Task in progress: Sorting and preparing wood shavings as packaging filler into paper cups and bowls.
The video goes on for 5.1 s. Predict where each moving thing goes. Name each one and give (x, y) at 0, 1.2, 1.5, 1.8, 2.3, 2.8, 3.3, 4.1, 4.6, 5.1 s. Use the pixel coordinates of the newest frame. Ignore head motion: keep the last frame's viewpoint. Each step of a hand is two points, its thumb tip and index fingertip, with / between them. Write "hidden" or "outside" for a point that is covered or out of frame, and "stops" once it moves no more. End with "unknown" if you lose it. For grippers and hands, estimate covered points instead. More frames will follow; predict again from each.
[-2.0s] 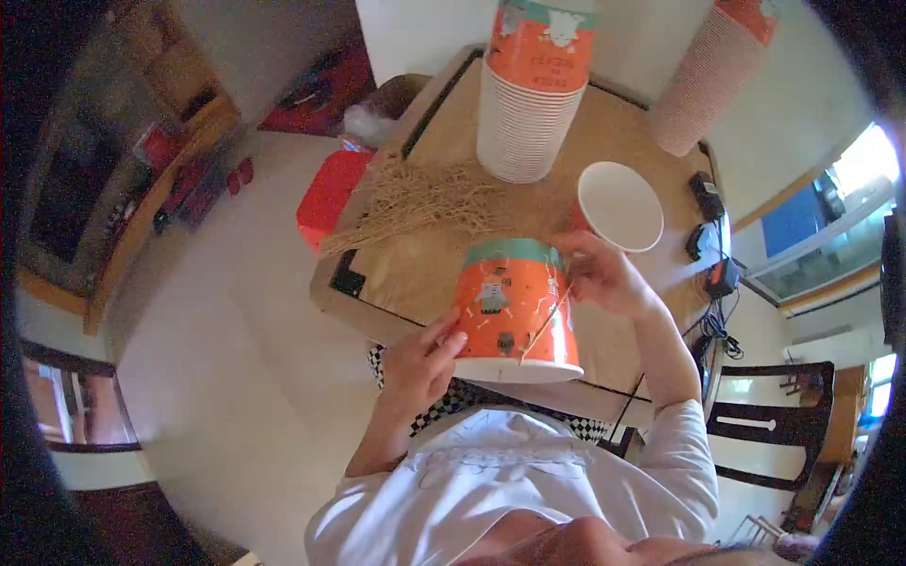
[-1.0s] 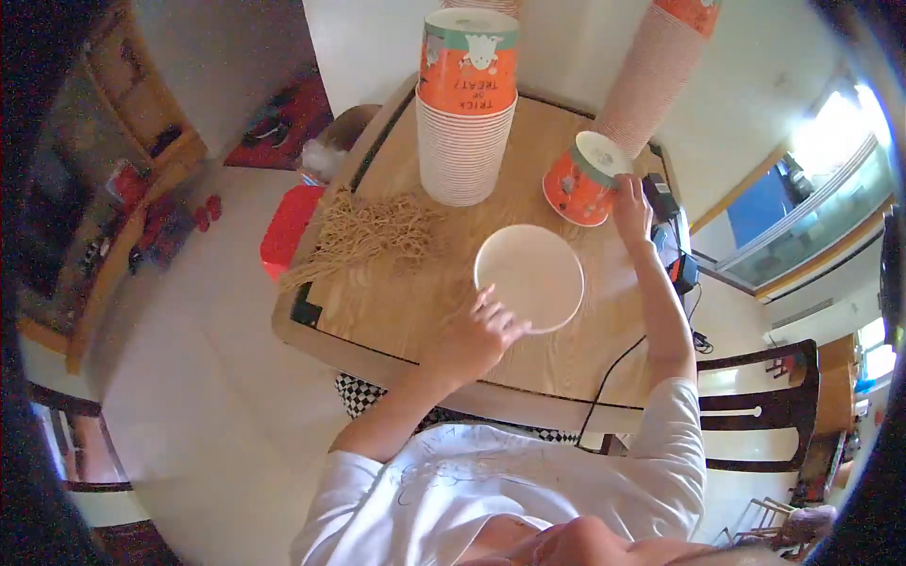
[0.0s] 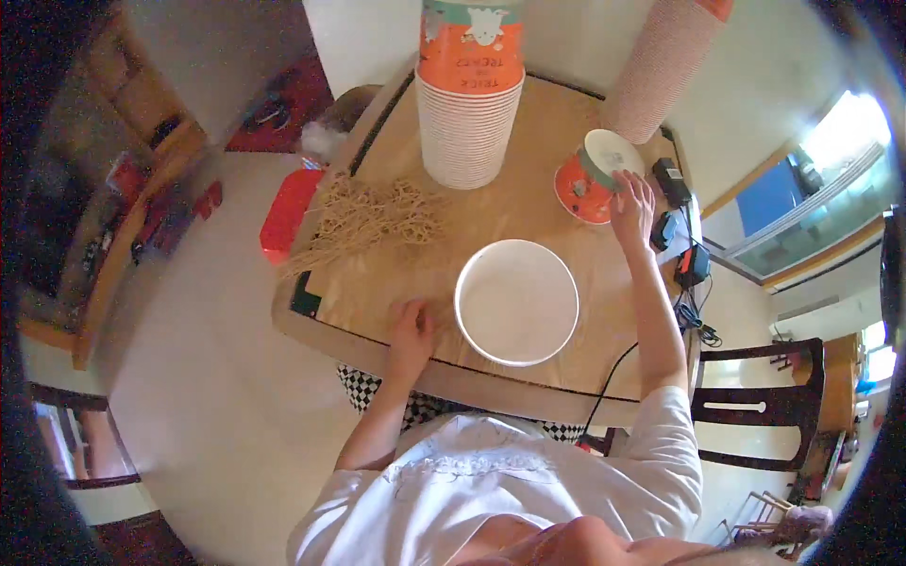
left hand: (426, 315)/(425, 304) (447, 225)/(438, 224) (414, 162)/(412, 163) (267, 35)/(277, 35) (477, 310)/(463, 265) (480, 311)/(473, 282) (477, 310)/(474, 304) stops
right hand: (618, 198)/(619, 172) (564, 266)/(567, 237) (566, 266)/(568, 235) (549, 271)/(551, 241) (513, 316)/(506, 289) (508, 309)/(509, 297) (506, 312)/(508, 302) (503, 309)/(501, 294) (510, 309)/(507, 300) (504, 308)/(504, 290)

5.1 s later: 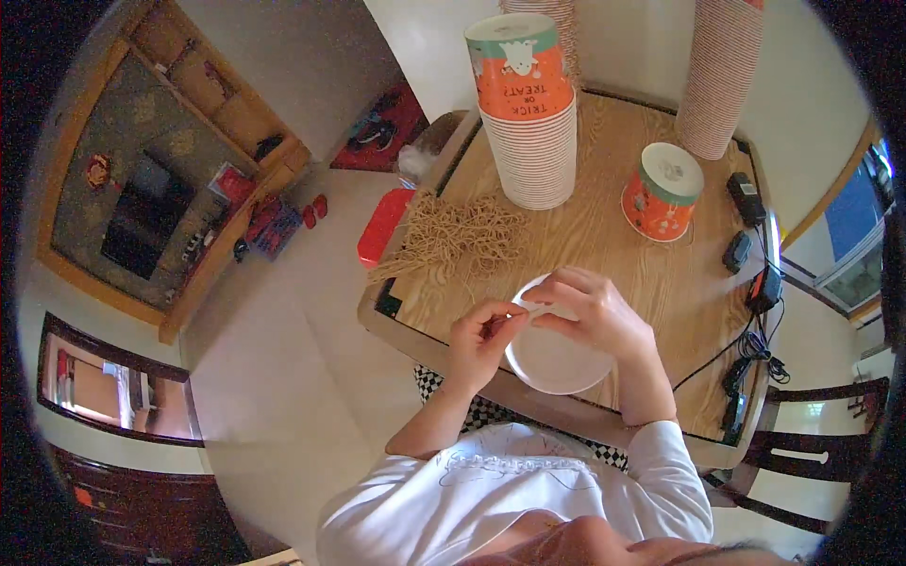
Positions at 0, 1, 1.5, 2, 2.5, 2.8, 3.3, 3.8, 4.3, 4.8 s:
paper bucket with white interior: (561, 337) (561, 337) (561, 337) (561, 337) (518, 339) (513, 342) (513, 343) (511, 344) (508, 340) (557, 362)
strand of brown twine: (525, 313) (523, 312) (523, 311) (530, 312) hidden hidden hidden hidden hidden (540, 296)
left hand: (521, 320)/(517, 316) (518, 319)/(517, 319) (519, 316)/(517, 316) (524, 321)/(521, 316) (522, 307)/(517, 304) (519, 301)/(515, 301) (520, 299)/(513, 297) (520, 300)/(515, 296) (515, 291)/(506, 281) (535, 299)/(534, 302)
right hand: (540, 318)/(539, 300) (540, 322)/(540, 313) (542, 321)/(544, 308) (546, 314)/(551, 303) (554, 305)/(552, 286) (555, 287)/(552, 280) (547, 286)/(541, 280) (542, 291)/(531, 284) (547, 280)/(543, 272) (549, 281)/(547, 275)

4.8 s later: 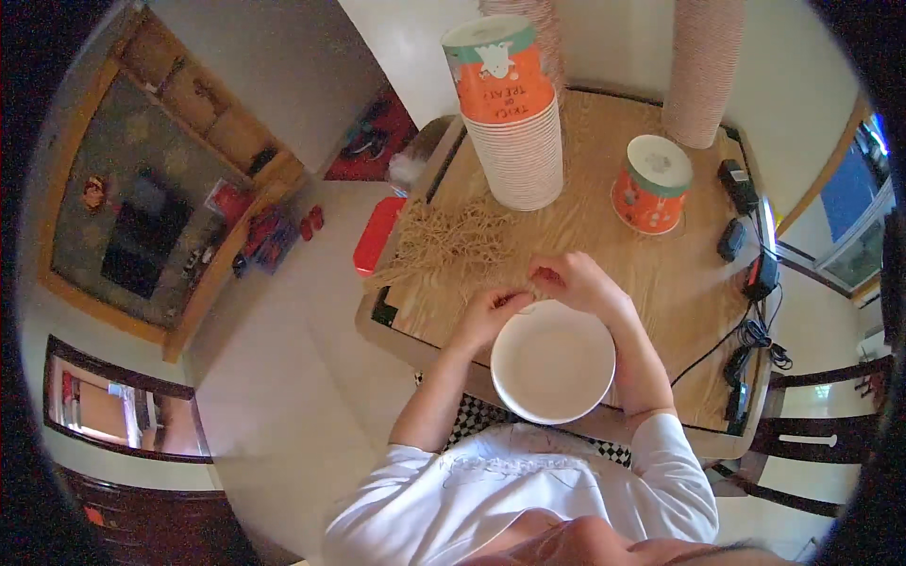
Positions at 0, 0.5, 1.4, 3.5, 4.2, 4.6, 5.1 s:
strand of brown twine: (534, 296) (536, 305) (536, 302) (533, 305) (532, 308) stops
right hand: (541, 280)/(539, 275) (544, 296)/(532, 287) (544, 298)/(546, 291) (540, 302)/(539, 294) (540, 307)/(533, 298) (537, 313)/(539, 304) (545, 317)/(542, 310)

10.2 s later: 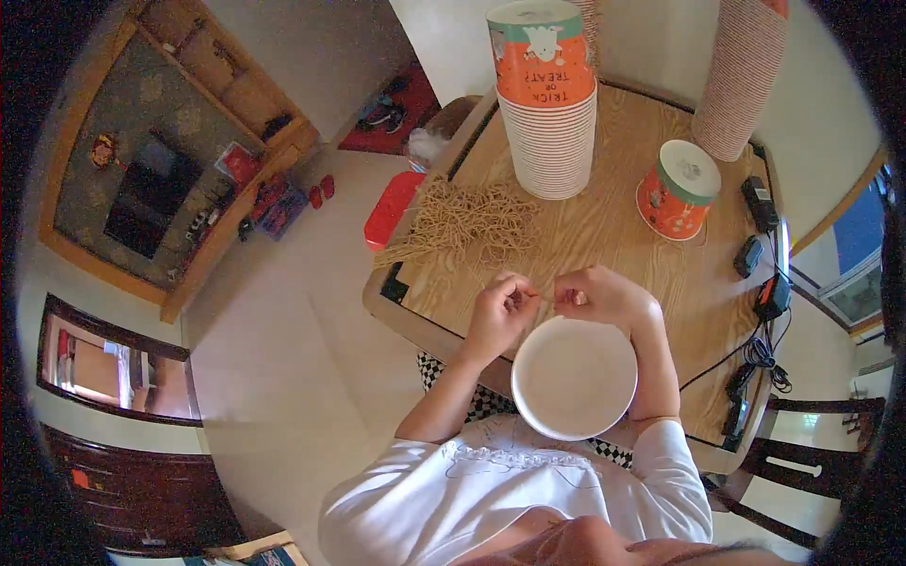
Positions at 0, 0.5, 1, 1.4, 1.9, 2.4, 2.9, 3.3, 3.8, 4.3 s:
right hand: (565, 310)/(565, 303) (558, 295)/(555, 288) (556, 304)/(552, 297) (558, 295)/(549, 288) (558, 302)/(554, 293) (557, 301)/(556, 294) (556, 301)/(554, 293) (554, 300)/(556, 292) (554, 295)/(550, 286) (554, 298)/(550, 287)

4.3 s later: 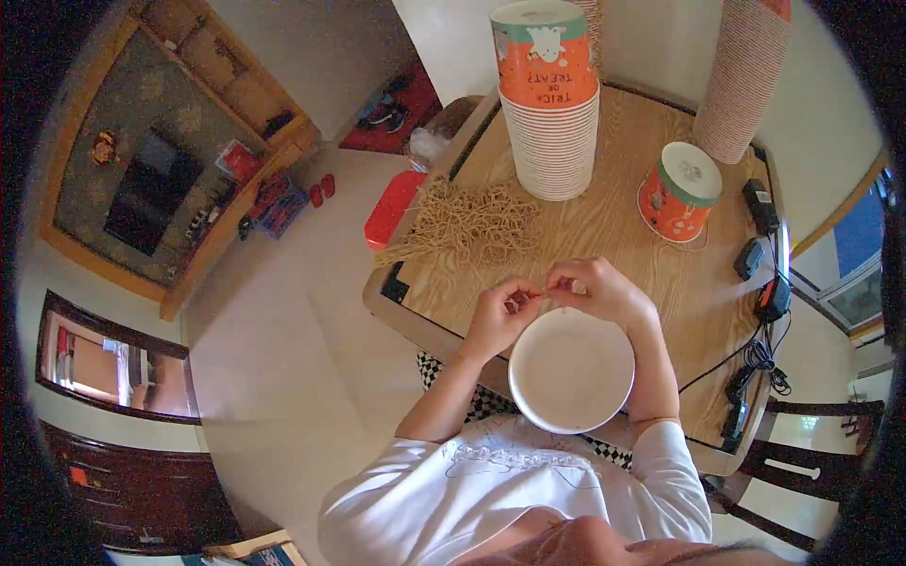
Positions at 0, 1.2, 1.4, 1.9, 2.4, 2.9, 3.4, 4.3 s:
left hand: (538, 301)/(538, 293) (538, 307)/(537, 304) (534, 322)/(533, 320) (556, 305)/(559, 301) (559, 304)/(556, 303) (551, 310)/(546, 312) (540, 328)/(543, 317) (541, 295)/(540, 302)

